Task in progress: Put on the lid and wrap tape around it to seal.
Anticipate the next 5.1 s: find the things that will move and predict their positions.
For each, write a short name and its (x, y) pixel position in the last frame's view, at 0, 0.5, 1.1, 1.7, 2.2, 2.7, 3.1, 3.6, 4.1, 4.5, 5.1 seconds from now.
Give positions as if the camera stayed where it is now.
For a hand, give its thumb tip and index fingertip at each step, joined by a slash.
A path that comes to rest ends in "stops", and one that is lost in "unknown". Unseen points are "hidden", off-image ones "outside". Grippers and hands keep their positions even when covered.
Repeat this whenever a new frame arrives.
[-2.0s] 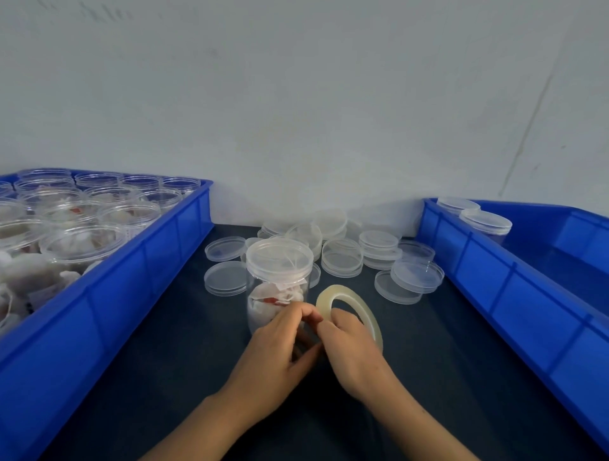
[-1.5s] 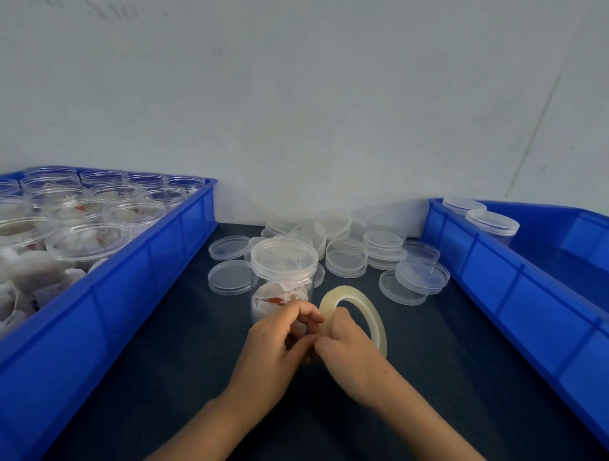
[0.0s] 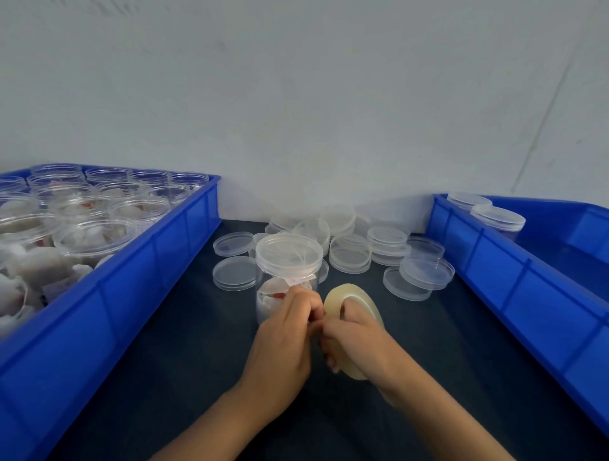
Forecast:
lidded clear plastic cup of tea bags: (287, 283) (287, 283) (287, 283) (287, 283) (287, 283) (287, 283) (294, 303) (311, 304) (311, 303) (311, 303) (302, 305)
roll of clear tape: (354, 331) (363, 329) (350, 319) (359, 311) (348, 302) (340, 300) (351, 331) (369, 334) (368, 331) (366, 331) (356, 326)
left hand: (314, 317)/(322, 321) (322, 322)/(329, 311) (315, 312)/(311, 308) (305, 287)/(298, 289) (296, 282)/(285, 282) (287, 274)/(280, 282) (294, 271)/(289, 280) (305, 300)/(301, 305) (302, 295)/(297, 300) (301, 293)/(294, 293) (324, 302)/(297, 259)
right hand: (314, 327)/(323, 322) (315, 323)/(327, 324) (320, 307)/(335, 300) (331, 295)/(330, 304) (322, 273)/(329, 292) (313, 272)/(314, 283) (326, 280)/(326, 300) (335, 289)/(344, 311) (339, 289)/(343, 309) (336, 288)/(341, 304) (331, 293)/(328, 307)

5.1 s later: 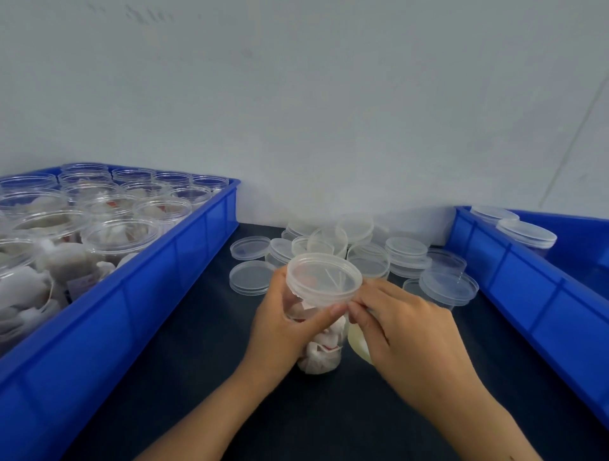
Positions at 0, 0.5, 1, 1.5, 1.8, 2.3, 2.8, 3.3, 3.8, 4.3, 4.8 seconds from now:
lidded clear plastic cup of tea bags: (322, 315) (297, 309) (292, 312) (307, 328) (315, 335) (321, 320) (303, 318) (312, 332) (317, 334) (306, 318) (298, 316)
roll of clear tape: (379, 340) (370, 365) (380, 302) (388, 298) (391, 298) (383, 311) (384, 299) (396, 296) (399, 308) (377, 309) (381, 297)
left hand: (346, 313)/(317, 267) (333, 302)/(308, 254) (322, 287)/(298, 266) (328, 295)/(304, 268) (320, 290)/(306, 277) (347, 305)/(310, 250) (333, 289)/(300, 255) (333, 301)/(306, 265) (318, 276)/(314, 290) (343, 294)/(303, 260) (321, 290)/(301, 258)
right hand: (354, 304)/(349, 318) (349, 311)/(347, 352) (357, 289)/(375, 325) (366, 289)/(380, 316) (364, 289)/(384, 320) (339, 293)/(376, 329) (350, 298)/(388, 332) (374, 293)/(396, 319) (362, 291)/(390, 329) (333, 299)/(362, 334) (352, 296)/(387, 331)

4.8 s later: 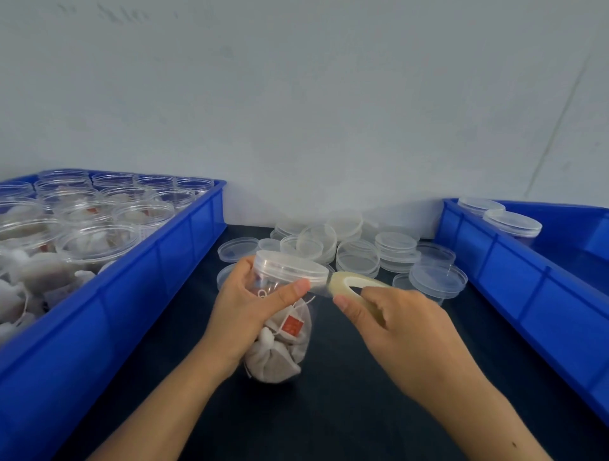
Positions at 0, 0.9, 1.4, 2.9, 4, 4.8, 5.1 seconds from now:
lidded clear plastic cup of tea bags: (283, 317) (293, 335) (289, 318) (293, 320) (291, 344) (291, 329) (284, 330)
roll of clear tape: (366, 295) (373, 297) (361, 308) (359, 314) (370, 295) (360, 307) (363, 297)
left hand: (305, 290)/(286, 258) (302, 289)/(299, 273) (324, 308)/(289, 264) (334, 316)/(295, 264) (296, 322)/(301, 276) (330, 305)/(296, 263) (308, 302)/(296, 264)
right hand: (336, 294)/(374, 328) (349, 289)/(370, 322) (316, 304)/(352, 336) (322, 306)/(357, 342) (344, 301)/(373, 321) (325, 302)/(355, 331) (348, 293)/(371, 322)

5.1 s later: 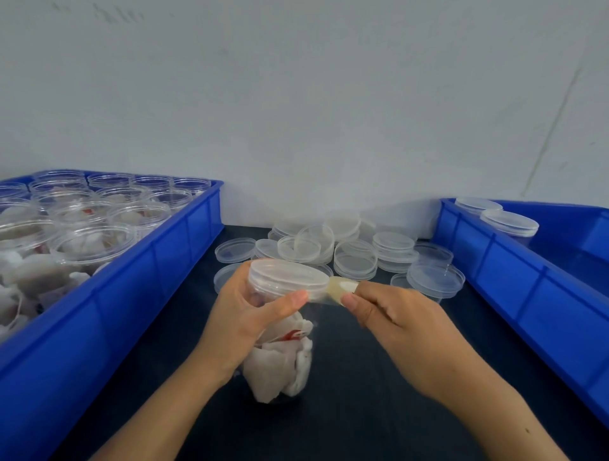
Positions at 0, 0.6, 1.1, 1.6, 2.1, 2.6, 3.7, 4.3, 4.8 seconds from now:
lidded clear plastic cup of tea bags: (281, 331) (289, 333) (281, 316) (284, 307) (288, 302) (293, 302) (306, 309) (278, 329) (289, 316)
roll of clear tape: (360, 298) (366, 296) (350, 309) (349, 304) (353, 300) (355, 297) (361, 299) (343, 311) (341, 310)
left hand: (305, 303)/(293, 265) (311, 310)/(303, 266) (330, 324)/(279, 255) (340, 335)/(285, 251) (342, 326)/(291, 242) (347, 326)/(296, 243) (362, 349)/(306, 257) (320, 316)/(268, 254) (345, 320)/(294, 250)
right hand: (345, 293)/(368, 323) (344, 299)/(357, 314) (326, 303)/(347, 334) (326, 310)/(348, 330) (332, 301)/(360, 326) (339, 301)/(357, 319) (351, 303)/(357, 321) (339, 312)/(339, 324) (335, 305)/(345, 327)

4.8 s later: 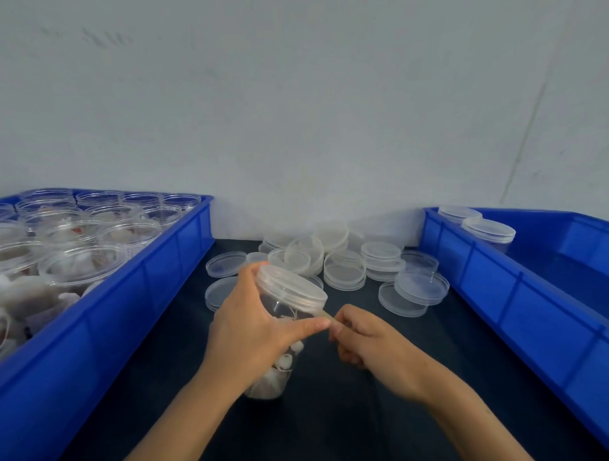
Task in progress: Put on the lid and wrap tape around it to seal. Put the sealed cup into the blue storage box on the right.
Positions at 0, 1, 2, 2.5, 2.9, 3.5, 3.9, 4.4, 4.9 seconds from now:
lidded clear plastic cup of tea bags: (279, 330) (294, 314) (314, 324) (307, 331) (302, 336) (320, 309) (454, 236) (572, 227) (525, 267)
roll of clear tape: (330, 321) (345, 309) (357, 320) (362, 324) (351, 329) stops
left hand: (332, 332)/(282, 265) (342, 342)/(294, 267) (374, 346)/(308, 266) (358, 343)/(299, 276) (337, 322)/(291, 274) (360, 282)/(309, 243) (475, 197)/(423, 171) (577, 223)/(549, 191) (517, 258)/(503, 238)
right hand: (324, 317)/(335, 338) (354, 321)/(348, 333) (356, 285)/(355, 309) (332, 326)/(331, 329) (330, 291)/(312, 265) (351, 260)/(330, 239) (432, 237)/(453, 183) (551, 234)/(594, 203) (513, 273)/(530, 251)

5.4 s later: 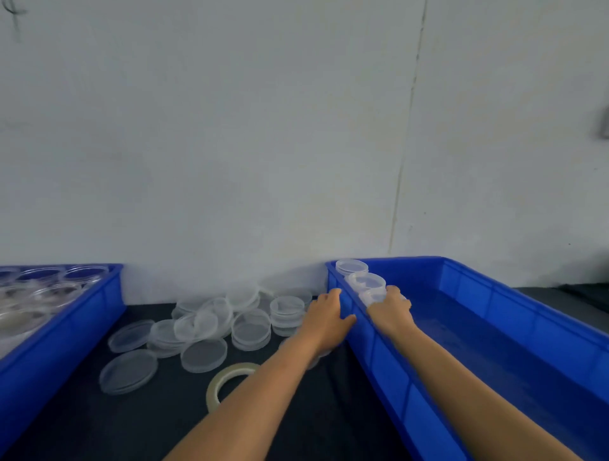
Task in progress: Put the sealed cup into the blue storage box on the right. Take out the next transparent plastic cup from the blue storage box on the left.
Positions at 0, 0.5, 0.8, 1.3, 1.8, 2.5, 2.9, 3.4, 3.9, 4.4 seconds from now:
open clear plastic cup of tea bags: (14, 337) (14, 337) (14, 337) outside (22, 302) (182, 371) (163, 364) (168, 363) (185, 367) (189, 388)
translucent round plastic lid: (204, 355) (204, 355) (204, 355) (204, 355) (204, 355) (204, 355) (204, 355) (205, 356) (231, 371) (238, 373)
left hand: (352, 313)/(338, 291) (186, 345)/(189, 334) (17, 397)/(27, 387) outside outside (191, 424)/(154, 367) (173, 405)/(131, 357) (175, 406)/(133, 355) (183, 421)/(138, 383) (161, 427)/(153, 369)
right hand: (373, 306)/(387, 288) (205, 330)/(200, 314) (48, 386)/(28, 383) outside outside (178, 377)/(183, 368) (212, 355)/(228, 337) (193, 349)/(219, 324) (213, 397)/(246, 328) (237, 368)/(244, 341)

